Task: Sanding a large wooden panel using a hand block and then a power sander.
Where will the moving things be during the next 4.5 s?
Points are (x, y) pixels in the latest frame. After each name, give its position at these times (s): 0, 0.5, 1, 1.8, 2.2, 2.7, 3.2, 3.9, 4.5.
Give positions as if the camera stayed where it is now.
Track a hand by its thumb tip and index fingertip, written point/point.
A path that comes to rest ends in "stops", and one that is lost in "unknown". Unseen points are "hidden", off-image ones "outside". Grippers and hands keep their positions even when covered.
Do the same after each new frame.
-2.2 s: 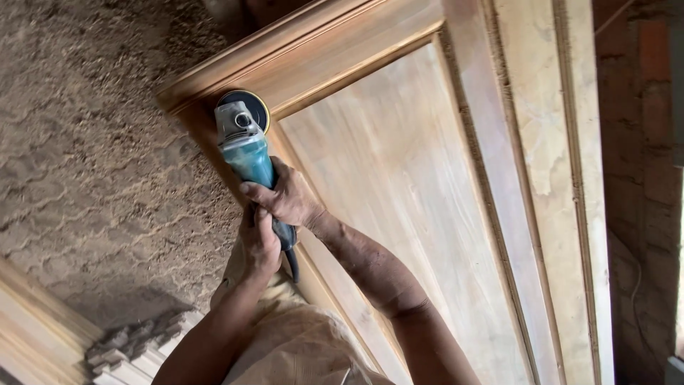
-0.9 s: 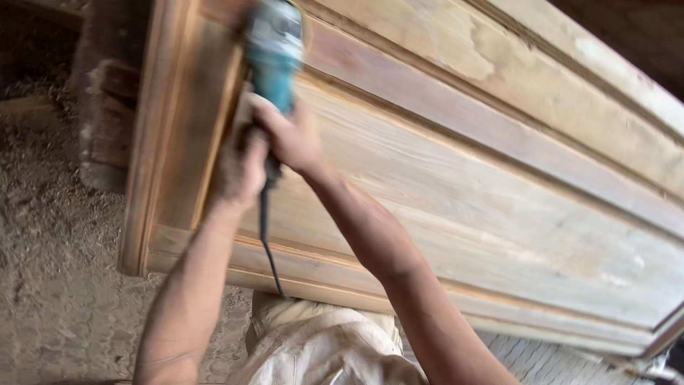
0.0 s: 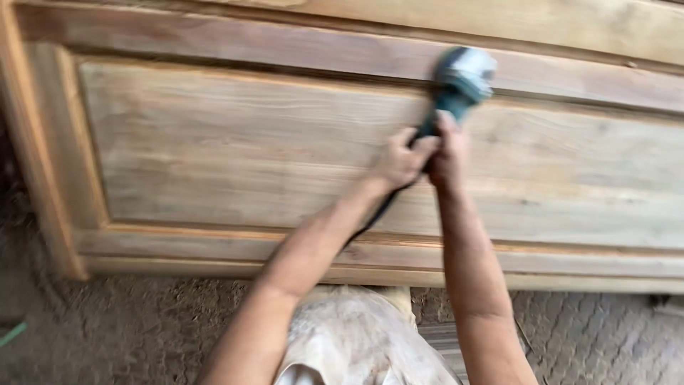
teal corded disc sander: (453, 101) (276, 111) (91, 80) (574, 104) (536, 113) (244, 129) (159, 156) (147, 110) (462, 134)
left hand: (434, 142)/(427, 145) (265, 154)/(271, 158) (84, 126)/(113, 114) (561, 135)/(553, 140) (531, 149)/(508, 142) (252, 164)/(259, 172) (158, 200)/(166, 205) (135, 158)/(163, 147) (448, 177)/(441, 173)
right hand: (443, 119)/(438, 113) (265, 133)/(273, 122) (67, 106)/(112, 107) (544, 127)/(540, 113) (529, 128)/(509, 125) (222, 147)/(233, 137) (141, 179)/(156, 166) (117, 133)/(145, 143) (455, 150)/(445, 145)

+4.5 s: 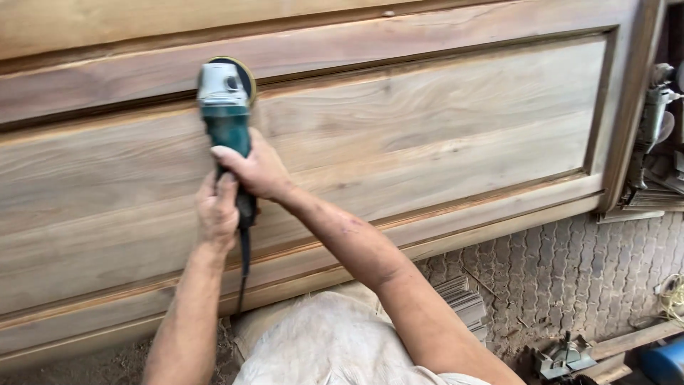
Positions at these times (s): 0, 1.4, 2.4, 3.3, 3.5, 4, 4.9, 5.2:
teal corded disc sander: (228, 128) (407, 77) (565, 104) (520, 89) (528, 128) (536, 227) (469, 244) (498, 243)
left hand: (231, 175)/(234, 171) (406, 116)/(401, 121) (543, 131)/(525, 132) (515, 98)/(503, 106) (506, 148)/(498, 148) (530, 252)/(508, 246) (473, 277)/(459, 269) (505, 274)/(483, 260)
right hand: (211, 150)/(227, 142) (414, 94)/(392, 97) (571, 111)/(551, 107) (510, 86)/(517, 74) (531, 134)/(521, 123) (526, 235)/(518, 227) (453, 254)/(452, 245) (489, 242)/(484, 242)

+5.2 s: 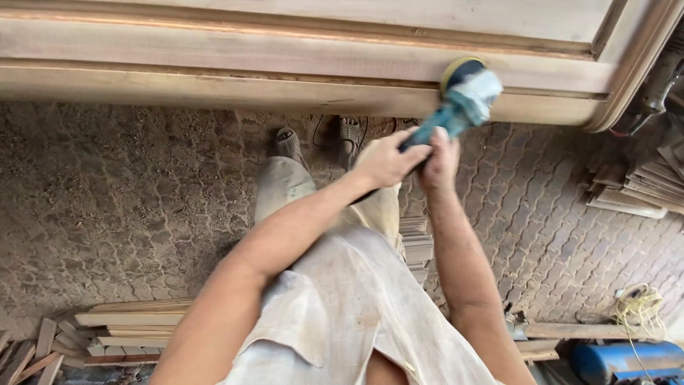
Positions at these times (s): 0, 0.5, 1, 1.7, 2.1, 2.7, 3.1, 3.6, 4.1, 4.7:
teal corded disc sander: (449, 120) (214, 144) (317, 160) (529, 156) (542, 151) (510, 192) (552, 151) (530, 173) (524, 182) (430, 156)
left hand: (432, 150)/(422, 140) (225, 177)/(237, 166) (323, 191)/(326, 196) (514, 189)/(499, 185) (529, 182)/(517, 181) (501, 222)/(485, 217) (534, 185)/(521, 186) (525, 206)/(507, 205) (519, 212)/(512, 211) (441, 188)/(444, 186)
right hand: (440, 122)/(436, 123) (200, 166)/(218, 144) (306, 178)/(312, 161) (520, 169)/(523, 157) (530, 165)/(532, 151) (502, 204)/(507, 184) (545, 169)/(539, 152) (519, 187)/(522, 168) (502, 198)/(510, 178) (420, 178)/(416, 160)

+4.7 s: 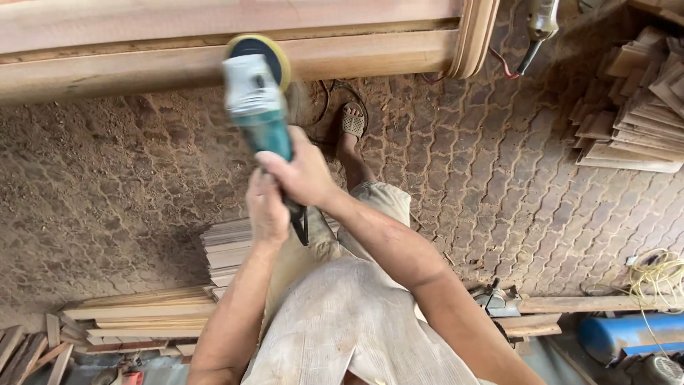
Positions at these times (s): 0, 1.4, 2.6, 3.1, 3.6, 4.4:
teal corded disc sander: (266, 130) (175, 131) (142, 129) (89, 141) (327, 133) (310, 117)
left hand: (274, 169)/(288, 167) (182, 174)/(198, 166) (145, 173)/(162, 176) (89, 176)/(117, 163) (312, 171)/(313, 179) (295, 159)/(300, 162)
right hand: (250, 157)/(269, 137) (154, 155)/(187, 129) (122, 152)/(145, 135) (60, 163)/(103, 138) (300, 150)/(320, 133) (304, 131)/(312, 124)

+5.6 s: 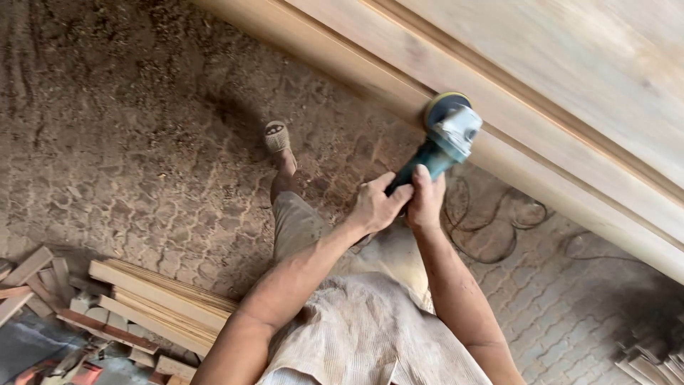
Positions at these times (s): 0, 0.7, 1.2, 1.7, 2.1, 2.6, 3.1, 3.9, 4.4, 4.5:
teal corded disc sander: (436, 156) (290, 62) (230, 24) outside outside (175, 28) (170, 4) outside outside outside
left hand: (421, 188)/(410, 194) (260, 90)/(259, 107) (205, 48)/(216, 69) (119, 11)/(138, 27) (107, 9)/(130, 23) (156, 63)/(160, 84) (153, 40)/(163, 58) (152, 32)/(162, 51) (149, 22)/(161, 45) (145, 19)/(160, 42)
right hand: (421, 165)/(426, 168) (264, 69)/(280, 78) (208, 35)/(222, 40) outside/(140, 1) outside (131, 21)/(157, 29) (126, 5)/(155, 6) outside outside/(160, 2) outside

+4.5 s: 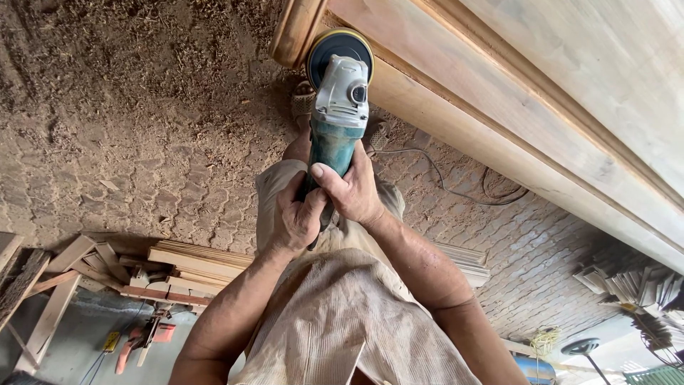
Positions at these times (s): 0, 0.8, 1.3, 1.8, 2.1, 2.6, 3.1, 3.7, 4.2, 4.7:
teal corded disc sander: (335, 139) (335, 153) (404, 189) (395, 183) (351, 162) (352, 133) (314, 144) (304, 98) (299, 57) (293, 20)
left hand: (323, 186)/(324, 190) (331, 189)/(324, 200) (378, 224)/(367, 224) (371, 223)/(360, 223) (342, 200)/(336, 205) (339, 180)/(340, 180) (316, 175)/(332, 187) (319, 139)/(326, 127) (313, 108)/(337, 111) (319, 82)/(318, 57)
right hand: (304, 170)/(323, 149) (306, 174)/(327, 153) (374, 202)/(380, 192) (367, 199)/(374, 189) (319, 187)/(334, 169) (321, 161)/(338, 140) (279, 170)/(307, 134) (280, 121)/(303, 95) (278, 83)/(302, 47) (272, 51)/(300, 16)

